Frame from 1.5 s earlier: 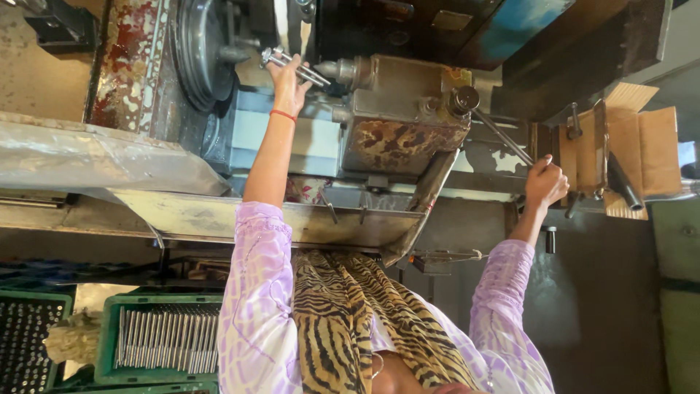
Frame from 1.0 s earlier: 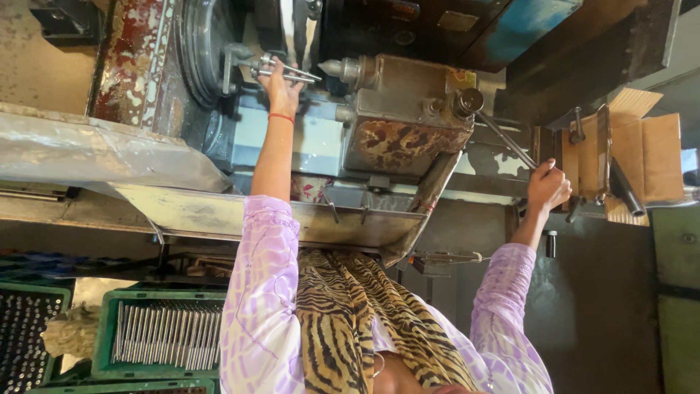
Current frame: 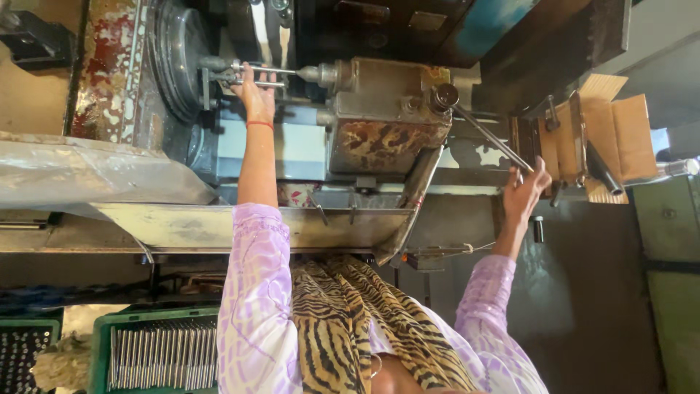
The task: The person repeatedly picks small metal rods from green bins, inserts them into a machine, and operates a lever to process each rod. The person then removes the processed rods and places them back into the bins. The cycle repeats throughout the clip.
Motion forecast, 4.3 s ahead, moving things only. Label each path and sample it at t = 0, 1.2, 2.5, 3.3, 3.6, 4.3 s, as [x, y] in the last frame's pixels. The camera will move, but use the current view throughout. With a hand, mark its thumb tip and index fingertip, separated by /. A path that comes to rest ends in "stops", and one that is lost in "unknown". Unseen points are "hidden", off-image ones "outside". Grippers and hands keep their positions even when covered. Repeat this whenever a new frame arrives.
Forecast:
steel machine lever: [492, 139] [489, 157] stops
small steel rod: [262, 83] [153, 343] [177, 376] [161, 364] [170, 367] outside
metal ring clamp with screw: [230, 79] [135, 330] outside [158, 361] [169, 364] outside
small flat metal gauge: [365, 183] [360, 170] [228, 329] [379, 177] hidden hidden
left hand: [244, 52]/[231, 54] [131, 319]/[151, 316] [114, 390]/[112, 380] [171, 349]/[169, 349] [185, 349]/[185, 362] [160, 383]/outside
right hand: [527, 155]/[528, 162] [337, 180]/[355, 188] [212, 364]/[218, 359] [355, 193]/[369, 193] [248, 309]/[244, 312] [181, 361]/[191, 367]

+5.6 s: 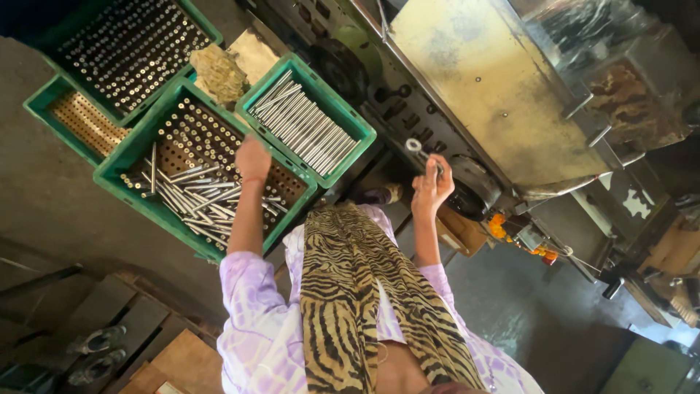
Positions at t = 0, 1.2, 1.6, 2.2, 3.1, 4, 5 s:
steel machine lever: outside outside outside outside outside outside [692, 171]
small steel rod: hidden hidden [321, 167] [405, 159] [462, 145] [597, 109] [588, 8]
metal ring clamp with screw: [415, 146] [394, 164] [379, 147] [409, 159] [469, 145] [607, 108] outside
left hand: [268, 138]/[261, 134] [250, 138]/[246, 142] [311, 125]/[321, 117] [413, 168]/[415, 151] [477, 159]/[472, 150] [607, 125]/[599, 122] outside
right hand: [432, 161]/[431, 158] [407, 178]/[410, 173] [400, 160]/[399, 154] [427, 160]/[417, 160] [473, 170]/[477, 168] [589, 154]/[577, 157] outside

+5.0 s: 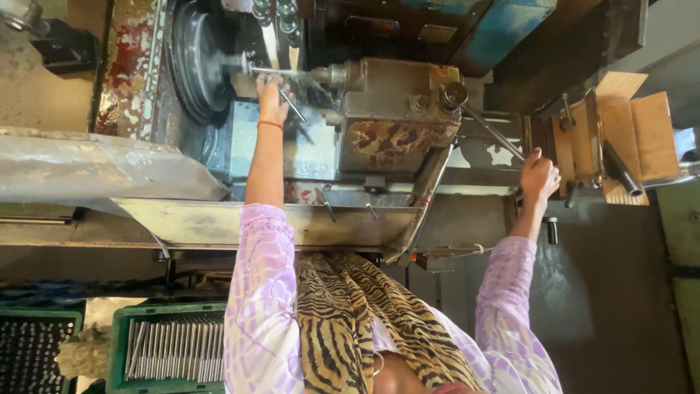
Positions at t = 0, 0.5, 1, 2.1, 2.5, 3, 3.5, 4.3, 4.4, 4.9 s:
small steel rod: [279, 71] [294, 82] [286, 77] [267, 80] [245, 127] [196, 288] [137, 378] [137, 380] [134, 379] [119, 391]
small steel rod: [291, 104] [288, 83] [293, 74] [278, 71] [270, 80] hidden hidden hidden hidden hidden
metal ring clamp with screw: [269, 79] [263, 62] [266, 64] [247, 68] [240, 79] hidden hidden hidden hidden hidden
metal ring clamp with screw: [246, 65] [276, 63] [257, 67] [237, 83] [237, 113] [198, 283] [139, 374] [139, 372] [138, 373] [123, 383]
left hand: [279, 60]/[266, 50] [290, 50]/[275, 47] [288, 56]/[269, 50] [260, 54]/[242, 58] [263, 118]/[259, 127] [213, 275]/[199, 284] [146, 350]/[154, 370] [138, 351]/[149, 362] [132, 353]/[139, 360] [113, 365]/[124, 377]
right hand: [537, 137]/[533, 157] [543, 136]/[538, 152] [545, 135]/[539, 153] [541, 171]/[541, 176] [448, 265]/[437, 266] [314, 269]/[311, 264] [160, 345]/[172, 353] [251, 299]/[247, 294] [334, 279]/[331, 269] [409, 269]/[402, 264]

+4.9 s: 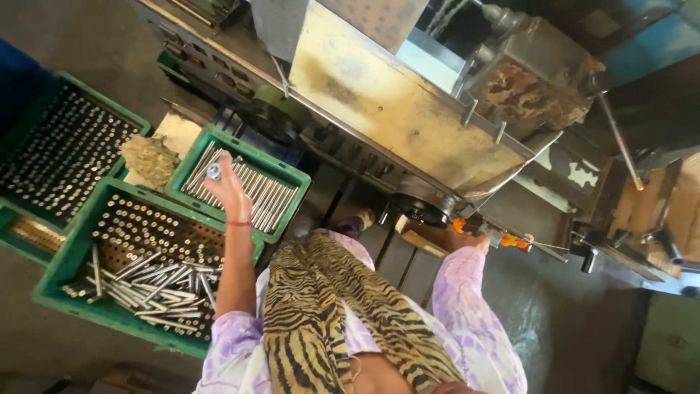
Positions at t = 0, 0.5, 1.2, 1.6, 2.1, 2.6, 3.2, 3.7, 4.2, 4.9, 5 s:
small steel rod: [214, 172] [247, 155] [262, 192] [259, 199] [212, 169] hidden hidden hidden hidden hidden hidden
small steel rod: hidden hidden hidden hidden hidden hidden [248, 235] [307, 195] [310, 198] [350, 198] [342, 206]
metal ring clamp with screw: [214, 171] [248, 154] [250, 179] [242, 180] [316, 160] [345, 191] [306, 197] [313, 190] [323, 179] [352, 195] [355, 188]
left hand: [220, 148]/[222, 165] [262, 138]/[261, 155] [263, 166]/[266, 182] [252, 168]/[261, 182] [233, 185]/[217, 167] [201, 236]/[203, 242] [236, 212]/[240, 202] [322, 199]/[317, 185] [340, 190]/[334, 185] [372, 202]/[366, 195] [371, 201]/[367, 195]
right hand: [476, 216]/[468, 212] [438, 203]/[431, 199] [284, 169]/[281, 173] [262, 175]/[262, 167] [335, 170]/[341, 165] [360, 201]/[365, 196] [327, 204]/[327, 197] [345, 197]/[341, 193] [353, 202]/[355, 200] [375, 219]/[376, 214] [372, 223]/[371, 225]

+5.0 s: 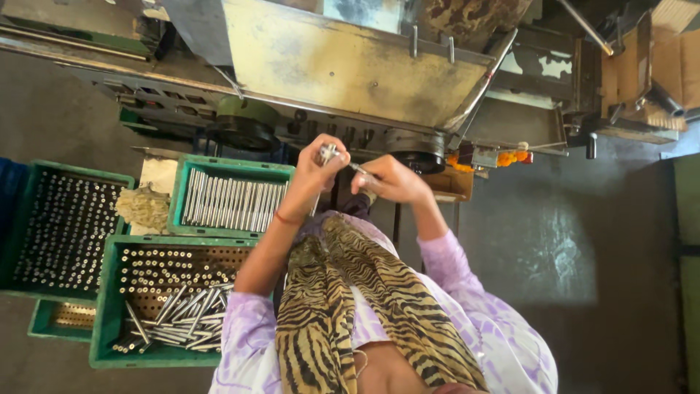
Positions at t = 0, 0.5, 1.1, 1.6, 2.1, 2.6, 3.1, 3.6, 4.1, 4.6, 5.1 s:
steel machine lever: [585, 25] [585, 25] [585, 25] [585, 25] [585, 25] [585, 25] [585, 25] [569, 5] [567, 7] [568, 3] outside
small steel rod: [323, 173] [331, 166] [322, 198] [259, 190] [327, 150] [308, 171] [363, 43] outside outside outside outside
metal ring clamp with screw: [329, 152] [334, 158] [325, 161] [242, 157] [320, 114] [305, 137] [377, 8] outside outside stops
left hand: [348, 157]/[342, 153] [354, 156]/[345, 157] [330, 162]/[329, 164] [254, 151]/[250, 153] [327, 114]/[326, 113] [306, 131]/[306, 133] [386, 16]/[386, 3] outside outside outside outside
right hand: [358, 179]/[359, 183] [373, 177]/[396, 177] [361, 173]/[368, 181] [423, 130]/[428, 139] [401, 121]/[405, 135] [406, 138]/[408, 152] [554, 44]/[546, 52] [610, 1]/[602, 22] [613, 10]/[602, 31] stops

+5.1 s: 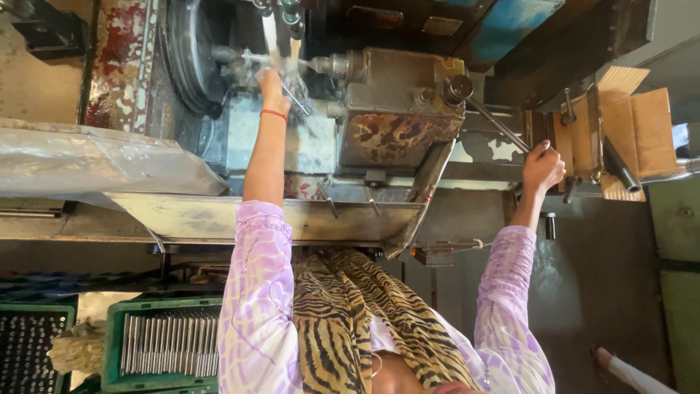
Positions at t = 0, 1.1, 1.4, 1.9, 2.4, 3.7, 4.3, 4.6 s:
steel machine lever: [500, 126] [499, 124] [500, 124] [499, 125] [496, 130] [482, 177] hidden hidden
small steel rod: [279, 60] [299, 52] [295, 66] [275, 72] [272, 68] [187, 296] [149, 385] outside
small steel rod: [293, 98] [289, 60] [287, 71] [279, 64] [276, 62] hidden hidden hidden
metal ring clamp with screw: [247, 56] [270, 34] [268, 51] [240, 65] [240, 66] [187, 294] [150, 382] outside
metal ring clamp with screw: [266, 71] [257, 43] [258, 56] [249, 56] [248, 56] hidden hidden hidden
left hand: [276, 52]/[269, 49] [292, 34]/[273, 31] [289, 45]/[269, 41] [272, 46]/[248, 45] [269, 42]/[244, 42] [201, 278]/[195, 293] [147, 362]/[150, 381] [112, 368]/[131, 380]
right hand: [550, 129]/[542, 145] [549, 128]/[543, 145] [549, 128]/[543, 146] [548, 128]/[541, 147] [537, 136]/[532, 152] [280, 269]/[278, 269] [159, 346]/[164, 350] [127, 384]/[128, 371]

